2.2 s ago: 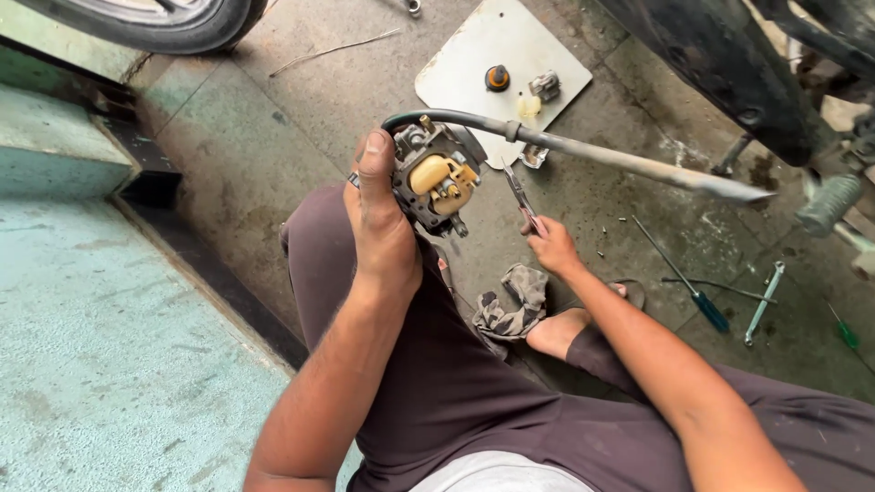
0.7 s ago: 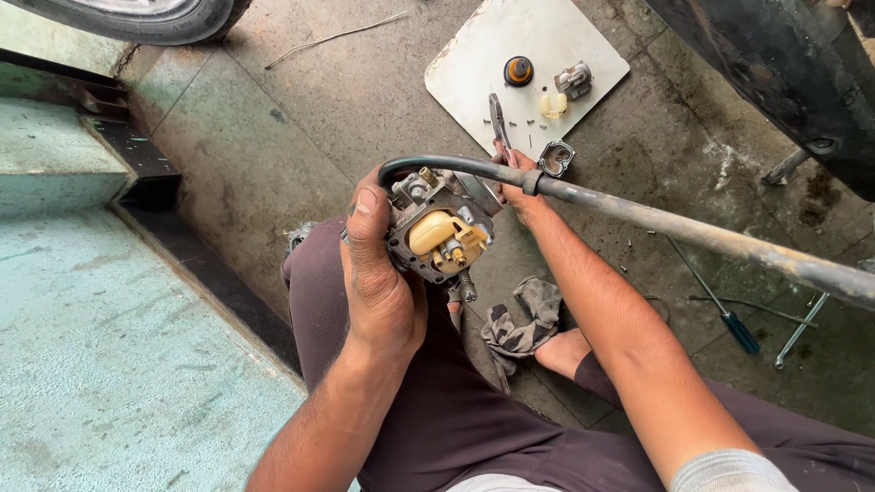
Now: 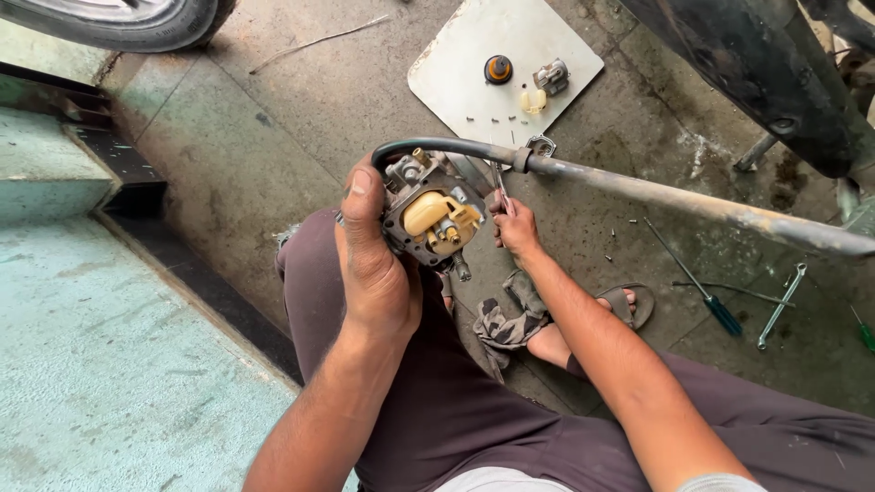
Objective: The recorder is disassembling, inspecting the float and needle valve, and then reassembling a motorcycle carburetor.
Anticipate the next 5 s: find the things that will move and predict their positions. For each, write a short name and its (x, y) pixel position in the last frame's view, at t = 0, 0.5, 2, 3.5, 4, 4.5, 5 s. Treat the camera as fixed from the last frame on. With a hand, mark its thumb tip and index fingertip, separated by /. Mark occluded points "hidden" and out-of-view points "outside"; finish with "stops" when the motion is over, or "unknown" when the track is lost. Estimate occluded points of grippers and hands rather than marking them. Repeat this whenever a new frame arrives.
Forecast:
carburetor body with attached hose: (431, 212) (429, 217) (558, 317) (557, 315) (479, 297) (476, 307) (431, 278)
red-handled pliers: (502, 191) (503, 210) hidden hidden (509, 251) stops
dark yellow carburetor float: (440, 220) (439, 217) (570, 311) (584, 345) (597, 298) (489, 30) (455, 32)
left hand: (356, 180)/(414, 159) (356, 181)/(405, 169) (524, 270)/(557, 270) (523, 269)/(549, 278) (449, 267)/(469, 283) (442, 268)/(462, 259) (391, 258)/(421, 241)
right hand: (496, 218)/(492, 209) (507, 244)/(503, 236) (613, 378)/(604, 337) (598, 393)/(624, 366) (611, 342)/(658, 289) (493, 56)/outside (458, 50)/(453, 2)

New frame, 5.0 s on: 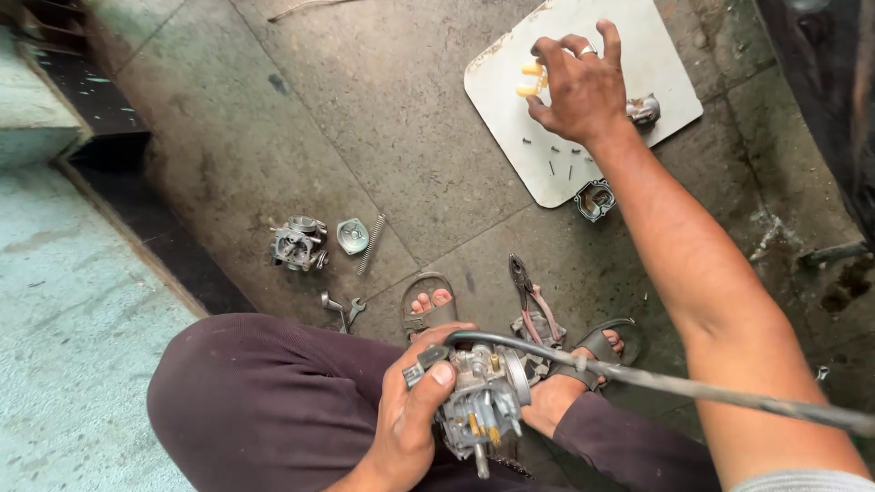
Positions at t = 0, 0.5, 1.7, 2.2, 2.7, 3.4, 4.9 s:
carburetor body with attached hose: (481, 396) (493, 413) (484, 372) outside outside outside outside
dark yellow carburetor float: (533, 79) (517, 113) (517, 113) (517, 113) (517, 113) (517, 113) (519, 100)
pale cream carburetor float: (581, 151) (581, 151) (636, 245) outside outside outside hidden
left hand: (445, 372)/(471, 339) (457, 388)/(487, 350) (442, 380)/(459, 325) outside outside outside (515, 122)/(512, 82)
right hand: (533, 101)/(545, 55) (572, 83)/(597, 40) (651, 261)/(656, 238) outside outside outside unknown

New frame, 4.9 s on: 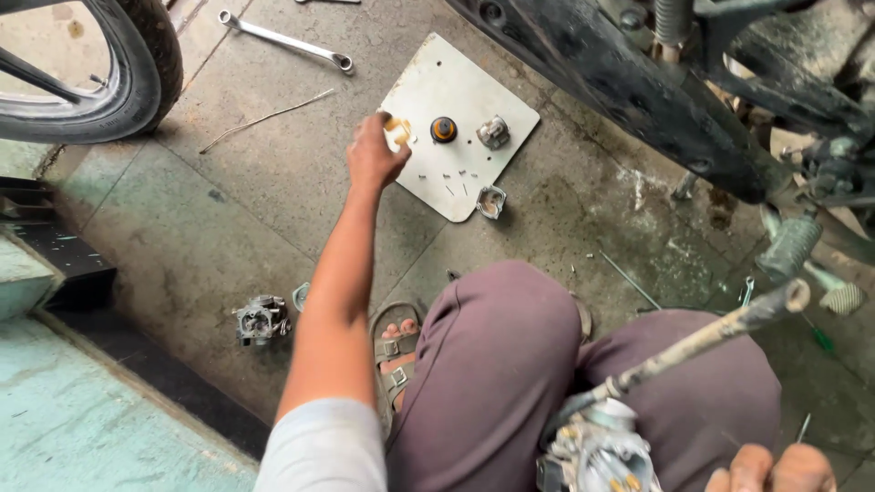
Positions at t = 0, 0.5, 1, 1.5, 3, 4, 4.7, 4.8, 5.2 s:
dark yellow carburetor float: (398, 131) (504, 404) outside outside outside outside outside outside outside
left hand: (404, 149)/(388, 120) (513, 414)/(446, 350) outside outside outside outside outside outside/(611, 486) outside

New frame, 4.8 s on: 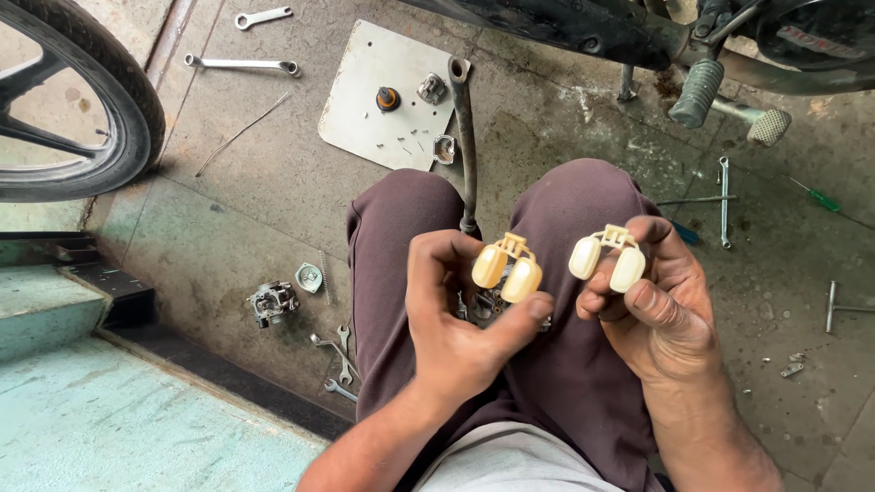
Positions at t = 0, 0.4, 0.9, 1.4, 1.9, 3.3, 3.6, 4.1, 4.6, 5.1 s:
dark yellow carburetor float: (507, 268) (448, 267) (455, 267) (442, 268) (240, 153) (342, 123) stops
pale cream carburetor float: (607, 258) (611, 263) (600, 271) (583, 266) (623, 236) (784, 320) (605, 243) (585, 258) (590, 309) (567, 335)
left hand: (543, 300)/(473, 251) (403, 292)/(479, 248) (415, 291)/(491, 255) (402, 294)/(476, 253) (267, 166)/(240, 143) (414, 129)/(413, 128) (345, 120)/(338, 118) (543, 328)/(545, 297) (580, 358)/(570, 296) (551, 372)/(545, 312)
right hand: (646, 290)/(632, 243) (644, 298)/(621, 240) (584, 301)/(655, 260) (563, 297)/(647, 269) (617, 259)/(640, 223) (766, 335)/(752, 339) (591, 267)/(627, 261) (577, 309)/(575, 287) (648, 352)/(621, 340) (650, 343)/(626, 355)

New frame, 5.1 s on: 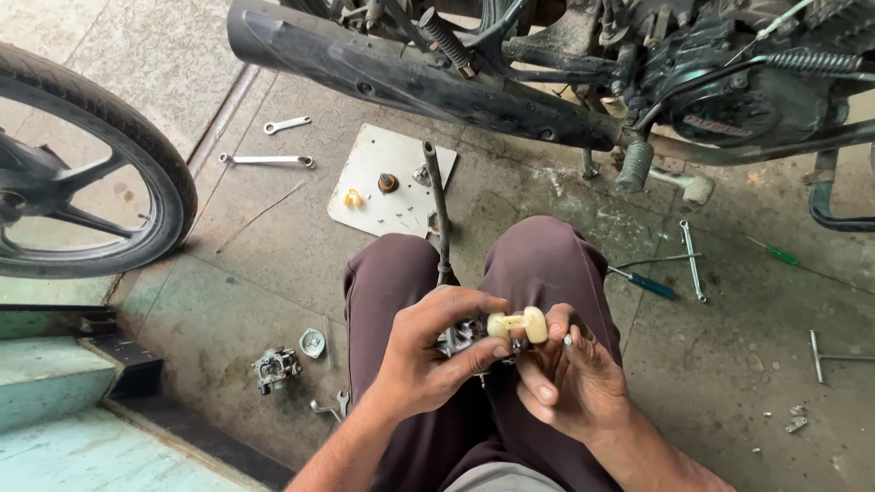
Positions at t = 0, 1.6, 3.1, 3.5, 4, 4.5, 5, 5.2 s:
pale cream carburetor float: (518, 325) (437, 276) (392, 293) (392, 313) (432, 347) (449, 347) (451, 347) (449, 355)
small metal needle valve: (567, 339) (458, 363) (558, 475) (573, 438) (591, 396) (611, 379) (604, 376) (590, 379)
left hand: (505, 352)/(499, 306) (418, 309)/(424, 262) (363, 314)/(372, 276) (354, 342)/(391, 292) (386, 377)/(423, 316) (404, 380)/(436, 320) (406, 378)/(439, 320) (407, 388)/(439, 326)
right hand: (583, 332)/(564, 340) (458, 377)/(467, 348) (570, 472)/(572, 465) (600, 491)/(585, 477) (601, 415)/(595, 394) (625, 383)/(599, 372) (614, 386)/(598, 379) (587, 389)/(593, 372)

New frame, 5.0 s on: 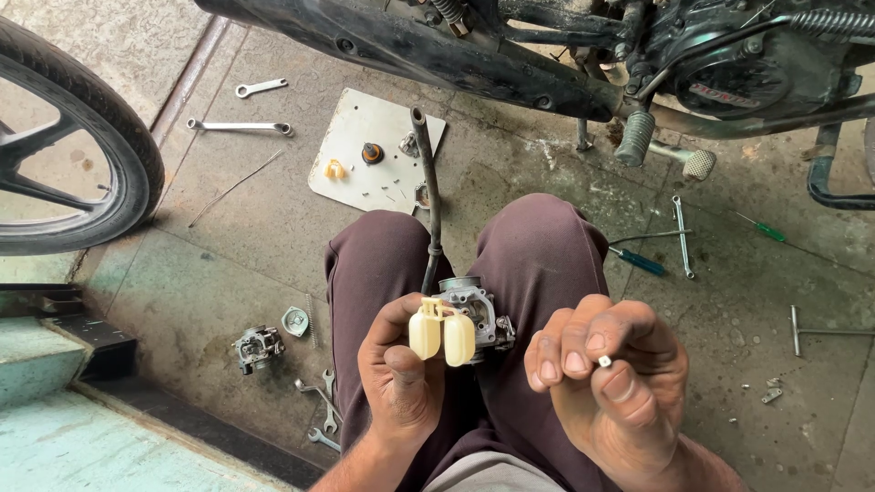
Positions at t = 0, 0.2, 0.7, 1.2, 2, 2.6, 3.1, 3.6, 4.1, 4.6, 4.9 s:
pale cream carburetor float: (442, 332) (440, 340) (475, 383) (486, 373) (480, 353) (522, 367) (525, 362) (517, 360) stops
small metal needle valve: (604, 361) (589, 364) (538, 342) (533, 345) (530, 340) hidden hidden hidden hidden hidden hidden
left hand: (395, 365)/(429, 304) (396, 376)/(430, 310) (434, 417)/(460, 339) (447, 410)/(474, 338) (435, 390)/(469, 323) (473, 397)/(502, 327) (489, 409)/(506, 332) (474, 395)/(500, 325) (489, 405)/(501, 326) (481, 401)/(500, 328) (488, 401)/(501, 328)
right hand: (615, 371)/(598, 364) (587, 374)/(593, 356) (538, 352)/(555, 332) (531, 353)/(552, 332) (527, 352)/(551, 330) (527, 361)/(534, 332) (537, 363)/(534, 334) (524, 361)/(529, 333) (523, 355)/(525, 328) stops

